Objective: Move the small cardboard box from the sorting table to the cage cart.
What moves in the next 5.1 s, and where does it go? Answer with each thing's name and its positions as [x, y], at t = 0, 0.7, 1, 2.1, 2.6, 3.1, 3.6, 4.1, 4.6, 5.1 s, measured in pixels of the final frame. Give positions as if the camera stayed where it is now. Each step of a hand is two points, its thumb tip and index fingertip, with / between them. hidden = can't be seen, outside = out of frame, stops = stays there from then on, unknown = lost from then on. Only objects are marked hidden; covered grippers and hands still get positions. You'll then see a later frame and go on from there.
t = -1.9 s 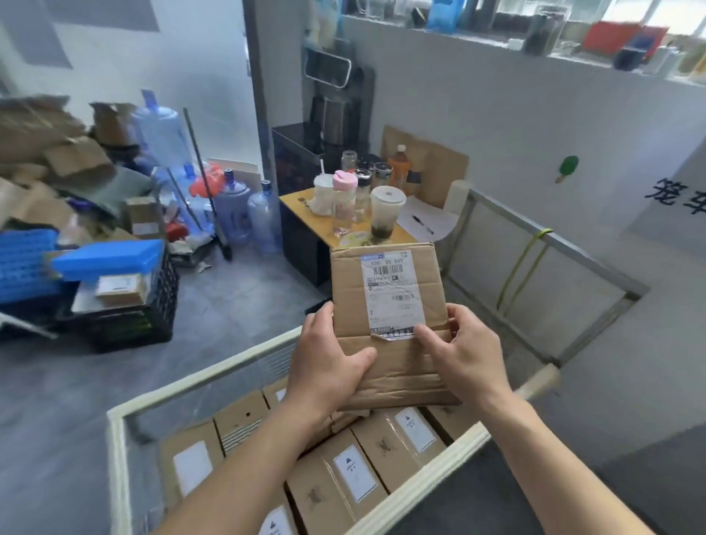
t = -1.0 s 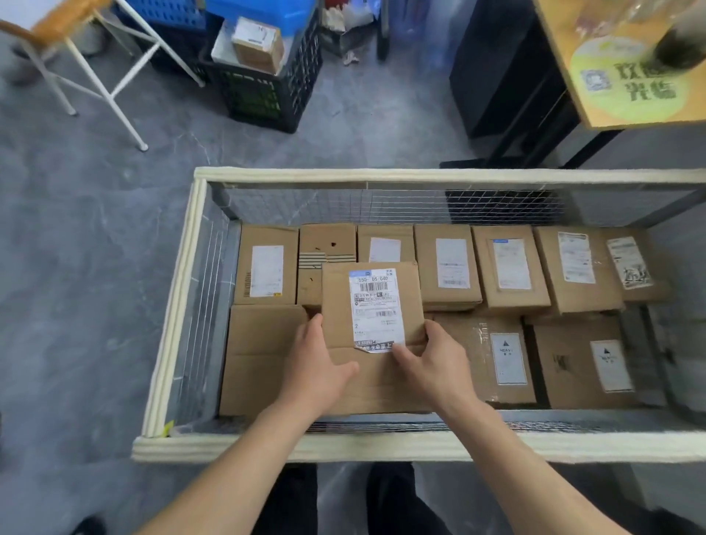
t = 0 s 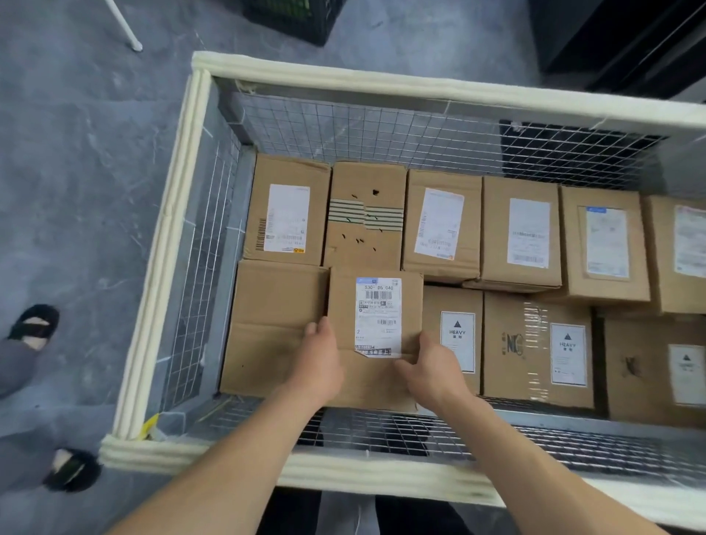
cardboard box with blue-cornered white label: [374, 338] [373, 338] [439, 375] stops
left hand: [335, 361]/[324, 317] [357, 352]/[338, 318] [446, 320]/[426, 253] unknown
right hand: [399, 357]/[410, 349] [404, 348]/[423, 333] [480, 337]/[511, 300] unknown

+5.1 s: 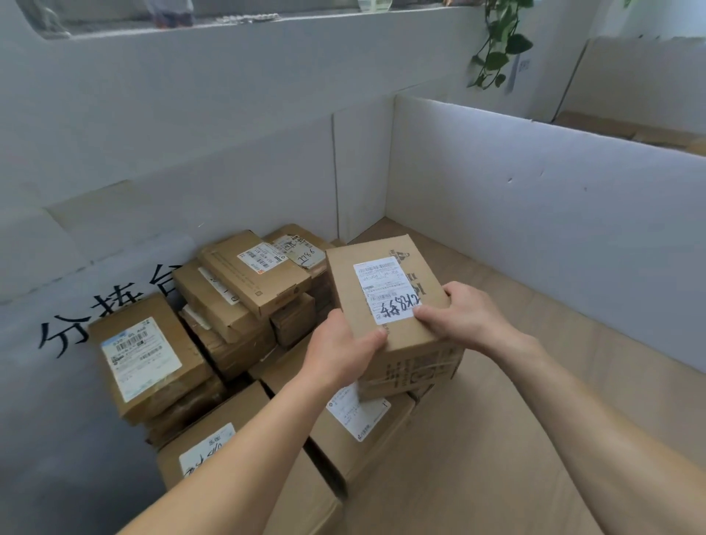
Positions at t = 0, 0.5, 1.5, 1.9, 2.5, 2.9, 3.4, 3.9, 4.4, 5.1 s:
cardboard box with black handwriting on label: [390, 309] [315, 423] outside outside hidden hidden hidden hidden hidden hidden
left hand: [382, 326]/[359, 316] [286, 468]/[242, 428] outside unknown
right hand: [413, 305]/[430, 301] [336, 429]/[379, 407] outside outside unknown

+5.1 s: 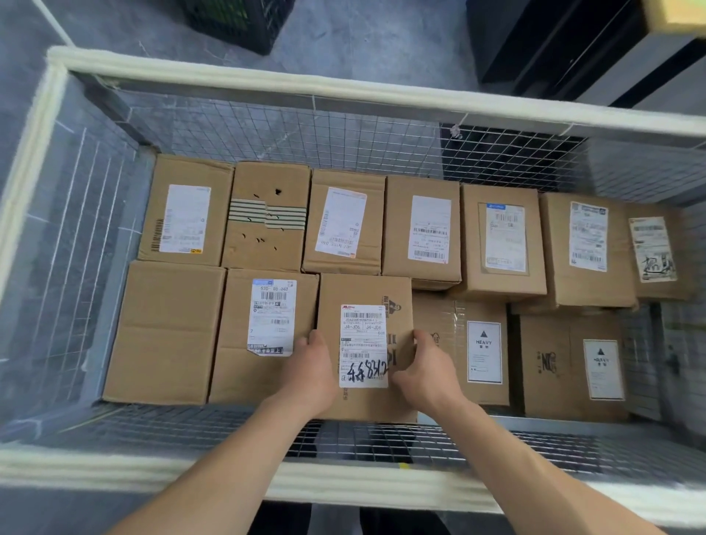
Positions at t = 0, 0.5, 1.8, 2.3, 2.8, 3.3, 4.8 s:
cardboard box with black handwriting on label: [365, 346] [366, 343] [383, 368] stops
left hand: [326, 375]/[319, 338] [323, 370]/[316, 321] [539, 338]/[532, 230] unknown
right hand: [395, 370]/[409, 338] [401, 370]/[415, 327] [595, 359]/[641, 307] unknown

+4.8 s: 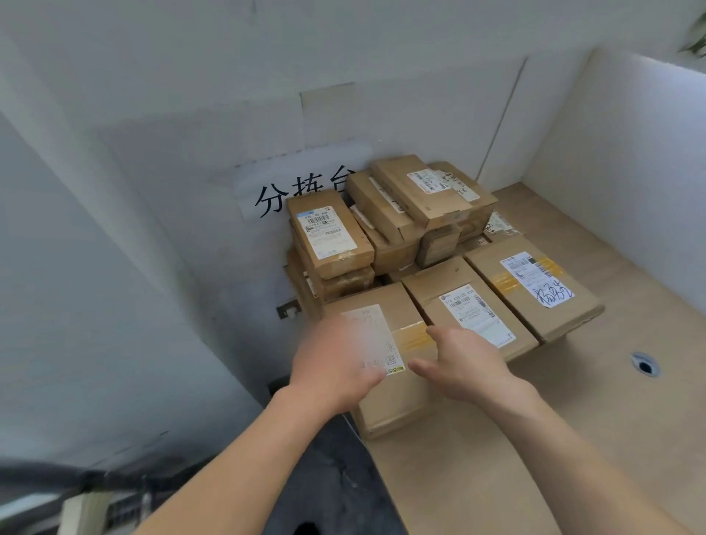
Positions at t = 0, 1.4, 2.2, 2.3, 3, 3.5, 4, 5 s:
cardboard box with yellow tape band: [381, 355] [286, 513] outside outside outside outside outside outside
left hand: [387, 365]/[359, 310] outside/[239, 502] outside outside outside outside outside outside
right hand: [410, 355]/[427, 339] [307, 516]/[333, 456] outside outside outside outside outside outside

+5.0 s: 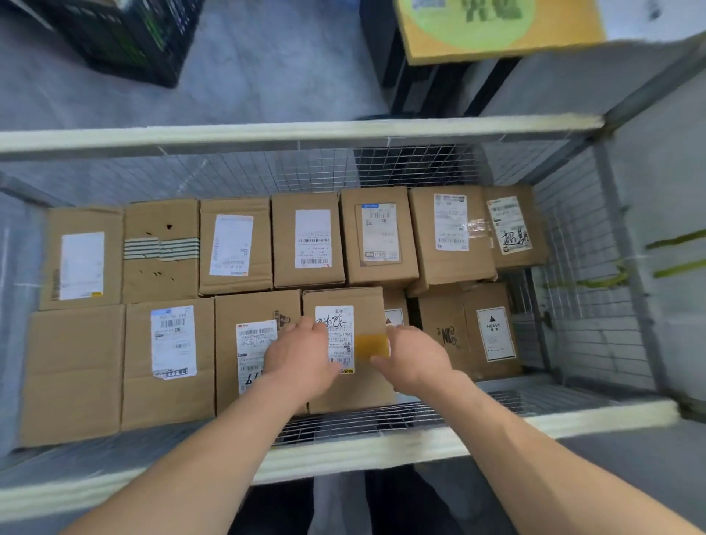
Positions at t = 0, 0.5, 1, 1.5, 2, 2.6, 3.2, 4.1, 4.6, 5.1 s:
left hand: [339, 359]/[321, 324] [540, 422]/[487, 315] unknown
right hand: [373, 354]/[384, 343] [559, 402]/[588, 374] unknown

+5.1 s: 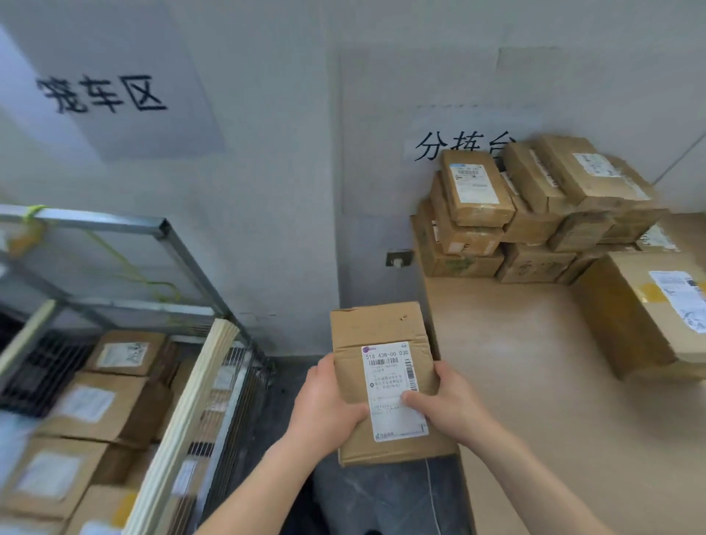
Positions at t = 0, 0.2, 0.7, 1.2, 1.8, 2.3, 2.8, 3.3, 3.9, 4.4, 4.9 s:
creased cardboard box with purple-logo label: [388, 382] [325, 396] [130, 449] [36, 444] [129, 438] [152, 448] [157, 457] [132, 459] [145, 466] [145, 466] hidden
left hand: [379, 406]/[356, 361] [315, 428]/[285, 382] [109, 482]/[63, 453] [17, 494]/outside [114, 471]/[101, 464] [137, 487]/[123, 485] [135, 500]/[112, 499] [109, 483]/[89, 487] outside outside [215, 363]/[179, 273]
right hand: [401, 396]/[416, 376] [340, 405]/[354, 377] [151, 453]/[165, 411] [40, 442]/[53, 409] [130, 430]/[133, 413] [158, 437]/[155, 423] [168, 440]/[163, 428] [143, 440]/[142, 427] outside/[4, 395] [36, 342]/[64, 286] [254, 336]/[289, 257]

